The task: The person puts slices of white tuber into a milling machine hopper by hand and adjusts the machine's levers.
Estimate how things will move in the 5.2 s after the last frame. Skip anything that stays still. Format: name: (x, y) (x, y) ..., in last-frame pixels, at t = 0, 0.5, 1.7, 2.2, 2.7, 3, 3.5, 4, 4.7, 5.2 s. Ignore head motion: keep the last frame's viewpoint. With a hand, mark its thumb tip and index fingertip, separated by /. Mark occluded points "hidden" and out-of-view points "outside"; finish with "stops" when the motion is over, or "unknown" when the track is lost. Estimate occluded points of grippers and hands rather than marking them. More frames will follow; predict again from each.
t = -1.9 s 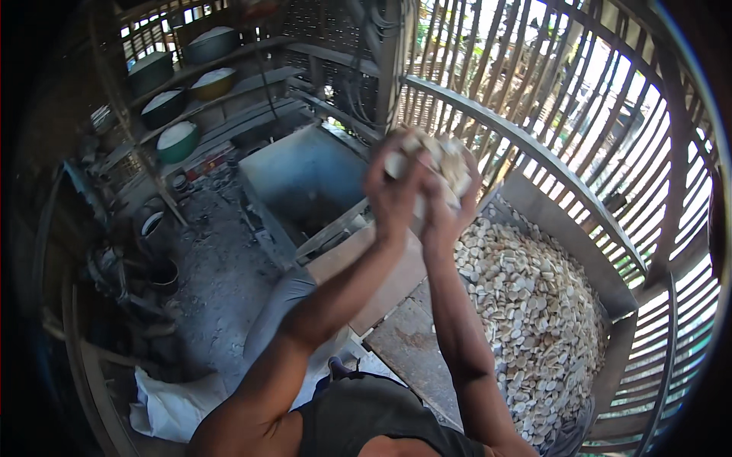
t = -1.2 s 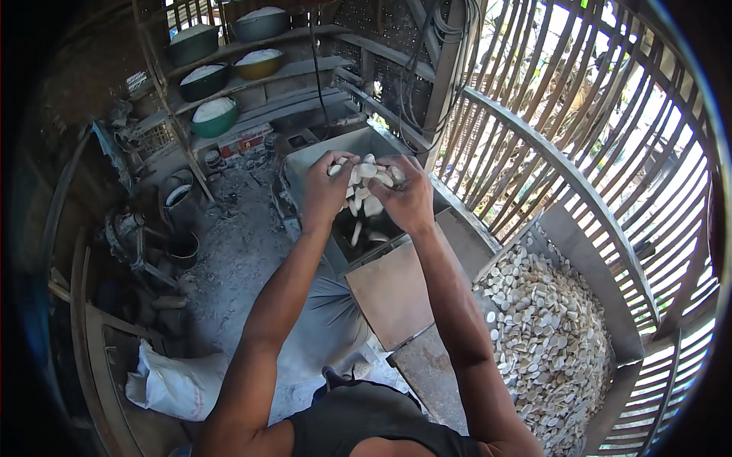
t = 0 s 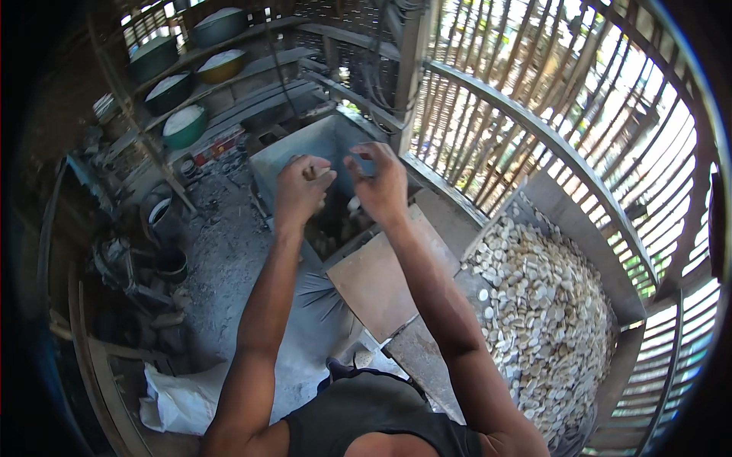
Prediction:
handful of white tuber slices: hidden hidden (520, 335) (529, 328) (538, 233) (383, 133) (337, 173) (330, 166) (327, 158) hidden
left hand: (329, 173)/(323, 167) (342, 236)/(345, 221) (515, 333)/(517, 322) (531, 325)/(532, 323) (530, 222)/(528, 211) (361, 110)/(362, 110) (323, 146)/(321, 151) (316, 156)/(320, 150) stops
right hand: (349, 162)/(355, 151) (505, 323)/(519, 322) (511, 339)/(530, 340) (522, 333)/(532, 327) (524, 234)/(540, 217) (367, 131)/(383, 114) (334, 169)/(341, 151) (344, 172)/(336, 152) (347, 173)/(337, 163) (400, 198)/(393, 186)

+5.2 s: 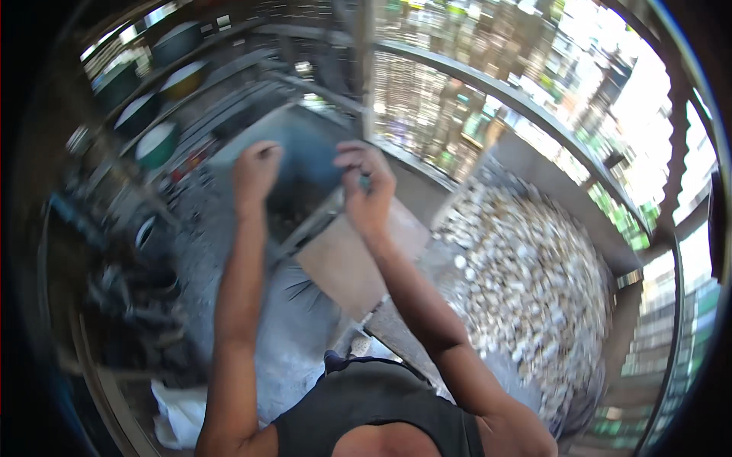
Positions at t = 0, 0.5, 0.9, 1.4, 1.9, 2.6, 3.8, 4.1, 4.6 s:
handful of white tuber slices: hidden hidden hidden (497, 269) (509, 281) (459, 166) (293, 160) (296, 181) hidden
left hand: (276, 148)/(274, 146) (463, 261)/(460, 231) (483, 256)/(477, 235) (488, 253)/(489, 250) (508, 267)/(510, 268) (441, 143)/(444, 138) (287, 158)/(279, 157) (287, 157)/(282, 157) (240, 151)/(241, 142)
right hand: (352, 175)/(342, 164) (461, 346)/(499, 344) (464, 321)/(513, 333) (481, 272)/(513, 270) (500, 286)/(520, 278) (433, 178)/(472, 149) (309, 164)/(309, 150) (305, 163)/(308, 151) (378, 203)/(399, 183)

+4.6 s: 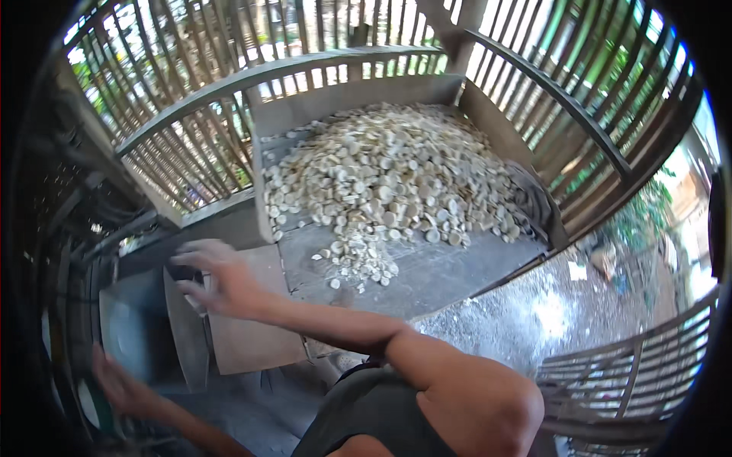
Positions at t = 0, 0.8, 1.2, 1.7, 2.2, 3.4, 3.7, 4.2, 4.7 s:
handful of white tuber slices: hidden hidden (371, 209) (373, 211) (351, 188) (129, 328) (136, 329) (135, 314) hidden
left hand: (107, 363)/(102, 355) (388, 233)/(346, 204) (366, 218)/(350, 211) (368, 210)/(357, 203) (344, 187)/(331, 179) (128, 336)/(123, 336) (132, 337)/(130, 337) (132, 329)/(130, 335) (126, 337)/(126, 341)
right hand: (195, 289)/(189, 260) (403, 221)/(436, 193) (371, 221)/(386, 199) (375, 214)/(379, 198) (355, 188)/(356, 170) (124, 321)/(117, 305) (128, 322)/(123, 314) (144, 317)/(125, 314) (141, 320)/(129, 321)

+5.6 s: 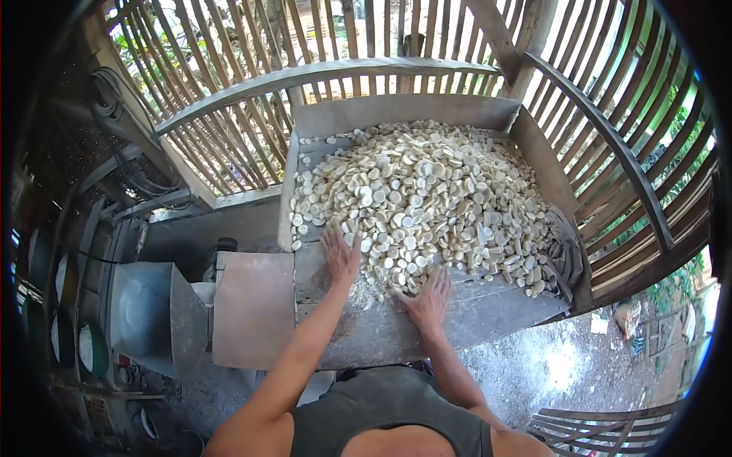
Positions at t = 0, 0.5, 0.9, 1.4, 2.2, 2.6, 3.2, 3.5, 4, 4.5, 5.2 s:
handful of white tuber slices: hidden (390, 233) (395, 231) (402, 221) (132, 277) (151, 304) (144, 308) (148, 316) hidden hidden hidden
left hand: (361, 236)/(334, 222) (375, 226)/(371, 220) (385, 228)/(380, 221) (392, 212)/(384, 203) (115, 273)/(113, 269) (147, 301)/(145, 290) (143, 308)/(145, 305) (147, 317)/(145, 310) (157, 325)/(150, 318) (312, 288)/(290, 276) (445, 243)/(403, 221)
right hand: (393, 294)/(442, 267) (381, 253)/(410, 229) (395, 242)/(410, 225) (408, 226)/(420, 208) (124, 284)/(126, 253) (155, 309)/(148, 291) (162, 312)/(145, 295) (156, 326)/(151, 301) (279, 304)/(282, 276) (492, 201)/(520, 186) (456, 216)/(475, 193)

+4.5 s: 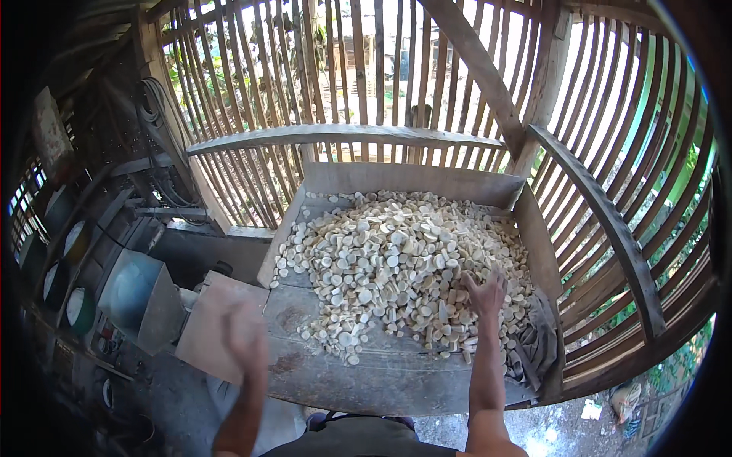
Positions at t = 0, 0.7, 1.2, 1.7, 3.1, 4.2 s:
handful of white tuber slices: hidden hidden hidden hidden (395, 302) (158, 264)
left hand: (260, 321)/(245, 305) (406, 311)/(368, 285) (389, 308)/(360, 289) (382, 309)/(357, 293) (389, 299)/(383, 292) (136, 263)/(135, 252)
right hand: (464, 276)/(498, 263) (421, 287)/(447, 267) (389, 314)/(400, 287) (396, 369)/(438, 332) (401, 307)/(412, 295) (155, 266)/(167, 246)

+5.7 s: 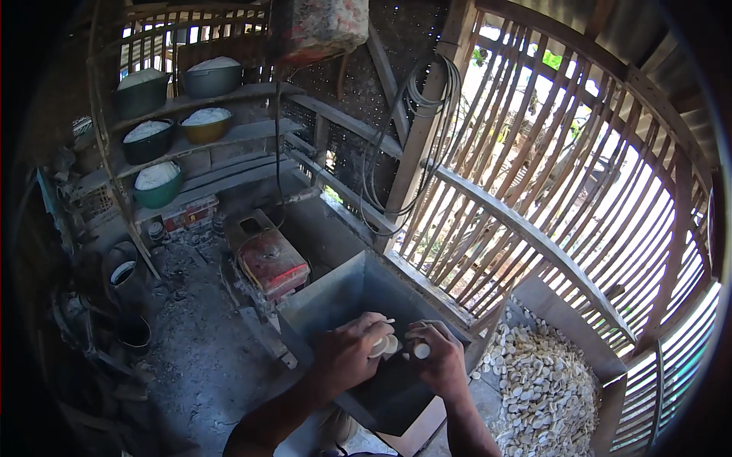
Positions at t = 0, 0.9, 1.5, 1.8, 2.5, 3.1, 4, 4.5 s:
handful of white tuber slices: hidden hidden hidden hidden hidden (536, 425) (559, 427) (550, 379)
left hand: (379, 351)/(390, 330) (373, 335)/(364, 333) (491, 445)/(485, 436) outside/(507, 423) (514, 442)/(514, 402) (532, 424)/(530, 415) (561, 421)/(559, 417) (543, 375)/(541, 362)
right hand: (409, 354)/(410, 335) (419, 336)/(424, 329) (489, 446)/(517, 438) outside (503, 452)/(532, 452) (529, 430)/(550, 421) (556, 427)/(558, 424) (538, 382)/(558, 361)

